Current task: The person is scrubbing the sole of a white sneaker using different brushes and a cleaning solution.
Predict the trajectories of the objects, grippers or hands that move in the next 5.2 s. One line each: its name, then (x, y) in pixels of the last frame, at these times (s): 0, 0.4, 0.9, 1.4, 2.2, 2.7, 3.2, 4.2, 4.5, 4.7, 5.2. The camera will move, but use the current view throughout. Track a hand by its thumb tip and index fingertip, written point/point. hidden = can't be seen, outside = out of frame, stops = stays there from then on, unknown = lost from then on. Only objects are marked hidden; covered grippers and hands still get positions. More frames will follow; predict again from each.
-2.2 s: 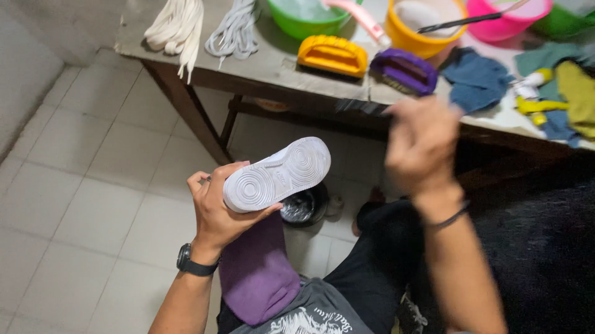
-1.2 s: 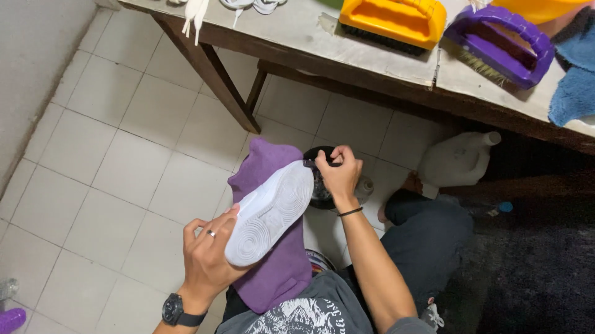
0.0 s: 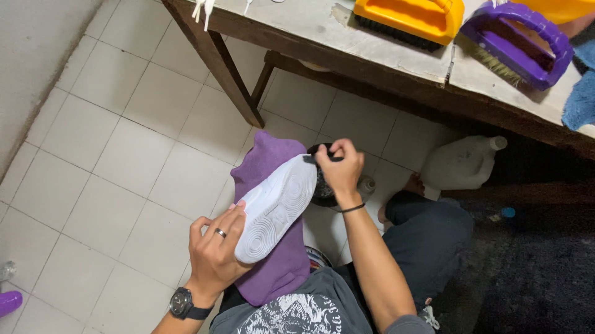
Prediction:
white sneaker: (275, 208) (272, 207) (258, 202) (252, 200) (250, 200) (254, 199) (259, 198) (264, 199) (266, 200) (266, 198) (269, 195)
small black detailing brush: (320, 160) (301, 183) (306, 180) (305, 183) (308, 184) (298, 197) (294, 191) (300, 169) (299, 173) (286, 190) (272, 213)
left hand: (265, 241)/(244, 217) (263, 242)/(242, 217) (251, 242)/(223, 200) (246, 240)/(216, 198) (245, 236)/(215, 202) (252, 235)/(223, 208) (260, 231)/(230, 203) (265, 238)/(240, 203) (271, 240)/(244, 204) (271, 237)/(246, 203) (271, 238)/(249, 202)
right hand: (323, 148)/(333, 154) (301, 168)/(310, 173) (306, 167)/(314, 170) (305, 171)/(312, 173) (309, 174)/(312, 178) (291, 185)/(301, 190) (292, 181)/(298, 182) (300, 157)/(305, 158) (297, 160)/(307, 160) (282, 179)/(288, 179) (269, 196)/(278, 201)

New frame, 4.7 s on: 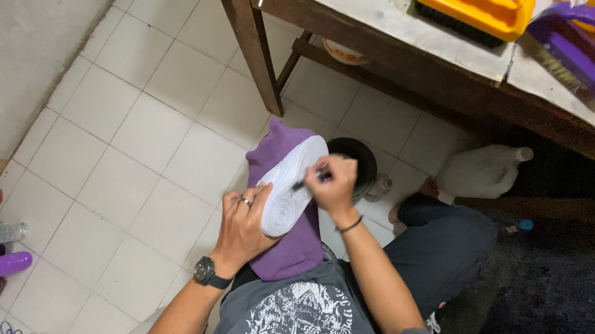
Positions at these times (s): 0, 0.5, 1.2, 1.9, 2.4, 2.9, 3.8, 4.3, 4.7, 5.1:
small black detailing brush: (311, 180) (296, 201) (312, 184) (292, 217) (291, 210) (309, 198) (294, 216) (296, 208) (285, 213) (297, 203)
right hand: (307, 168)/(314, 169) (294, 184)/(303, 189) (314, 171)/(324, 170) (288, 199)/(300, 200) (287, 194)/(302, 196) (310, 183)/(320, 185) (293, 200)/(303, 201) (297, 192)/(306, 196) (290, 191)/(300, 194) (297, 188)/(305, 190)

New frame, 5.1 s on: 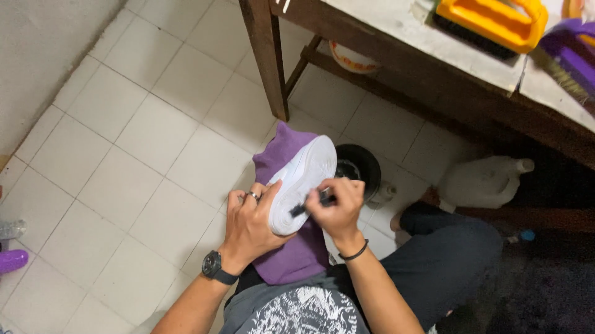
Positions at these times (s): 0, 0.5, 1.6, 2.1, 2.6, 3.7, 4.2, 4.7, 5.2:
small black detailing brush: (310, 204) (296, 216) (301, 195) (310, 195) (309, 200) (311, 191) (306, 183) (314, 198) (316, 202)
left hand: (303, 229)/(280, 184) (301, 228)/(278, 181) (300, 228)/(278, 183) (300, 228)/(277, 184) (296, 229)/(273, 184) (290, 224)/(271, 177) stops
right hand: (310, 189)/(318, 191) (294, 199)/(306, 200) (301, 180)/(311, 180) (314, 180)/(322, 181) (310, 184)/(318, 186) (311, 176)/(319, 176) (308, 167)/(319, 168) (317, 184)/(322, 186) (317, 188)/(324, 186)

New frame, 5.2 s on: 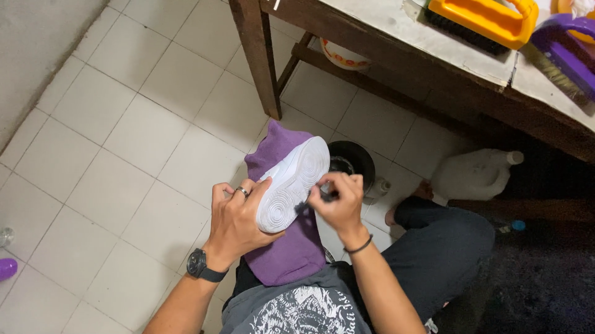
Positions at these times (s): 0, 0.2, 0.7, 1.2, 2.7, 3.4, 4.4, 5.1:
white sneaker: (292, 184) (293, 183) (292, 182) (291, 181) (294, 188) (293, 189) (286, 191) (278, 186)
small black detailing brush: (312, 201) (314, 203) (322, 188) (328, 180) (309, 195) (330, 189) (339, 172) (331, 191)
left hand: (289, 226)/(270, 183) (291, 226)/(269, 181) (289, 226)/(267, 178) (285, 225)/(266, 178) (296, 234)/(272, 189) (295, 231)/(271, 187) (278, 235)/(262, 186) (258, 231)/(256, 174)
right hand: (313, 188)/(320, 185) (312, 190)/(319, 188) (320, 178)/(328, 177) (330, 168)/(337, 166) (309, 180)/(315, 182) (330, 180)/(337, 179) (345, 165)/(349, 167) (330, 177)/(338, 180)

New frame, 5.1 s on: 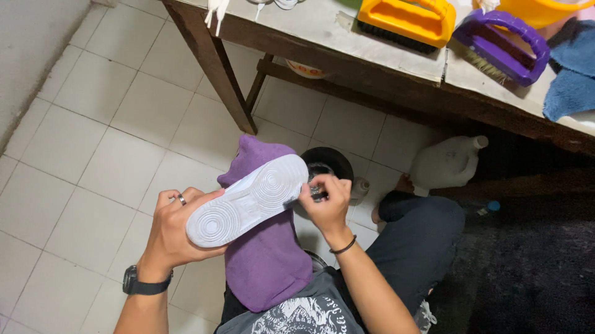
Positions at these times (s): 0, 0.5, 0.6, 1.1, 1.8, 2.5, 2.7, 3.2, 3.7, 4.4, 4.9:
white sneaker: (248, 201) (256, 205) (259, 209) (270, 212) (274, 209) (269, 206) (266, 204) (260, 206) (260, 207) (270, 206) (272, 207)
small black detailing brush: (305, 199) (313, 182) (313, 185) (309, 173) (294, 197) (312, 176) (312, 185) (304, 195) (294, 188) (306, 163) (313, 170)
left hand: (234, 249)/(224, 193) (246, 254)/(230, 199) (249, 255)/(230, 204) (258, 249)/(244, 211) (267, 249)/(249, 208) (269, 247)/(248, 210) (268, 247)/(243, 206) (253, 249)/(232, 206) (254, 252)/(234, 205) (268, 251)/(245, 205) (268, 249)/(246, 206)
right hand: (302, 185)/(310, 187) (316, 171)/(318, 171) (316, 174)/(316, 178) (312, 162)/(314, 169) (304, 177)/(304, 177) (313, 163)/(319, 161) (311, 174)/(315, 174) (306, 185)/(307, 185) (297, 173)/(301, 175) (311, 153)/(314, 153) (318, 159)/(320, 159)

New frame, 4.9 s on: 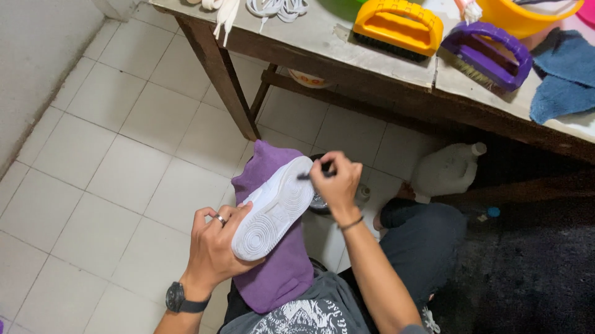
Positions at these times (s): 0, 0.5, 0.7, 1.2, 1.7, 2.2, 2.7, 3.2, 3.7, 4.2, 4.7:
small black detailing brush: (314, 174) (324, 188) (314, 199) (298, 191) (297, 190) (303, 178) (307, 175) (314, 182) (299, 191) (325, 172) (307, 178)
right hand: (318, 163)/(321, 164) (327, 179)/(332, 177) (318, 189)/(316, 192) (304, 180)/(305, 183) (299, 177)/(304, 177) (308, 165)/(311, 165) (313, 163)/(317, 163) (318, 173)/(318, 171) (300, 176)/(305, 177) (330, 161)/(334, 161) (310, 167)/(310, 167)

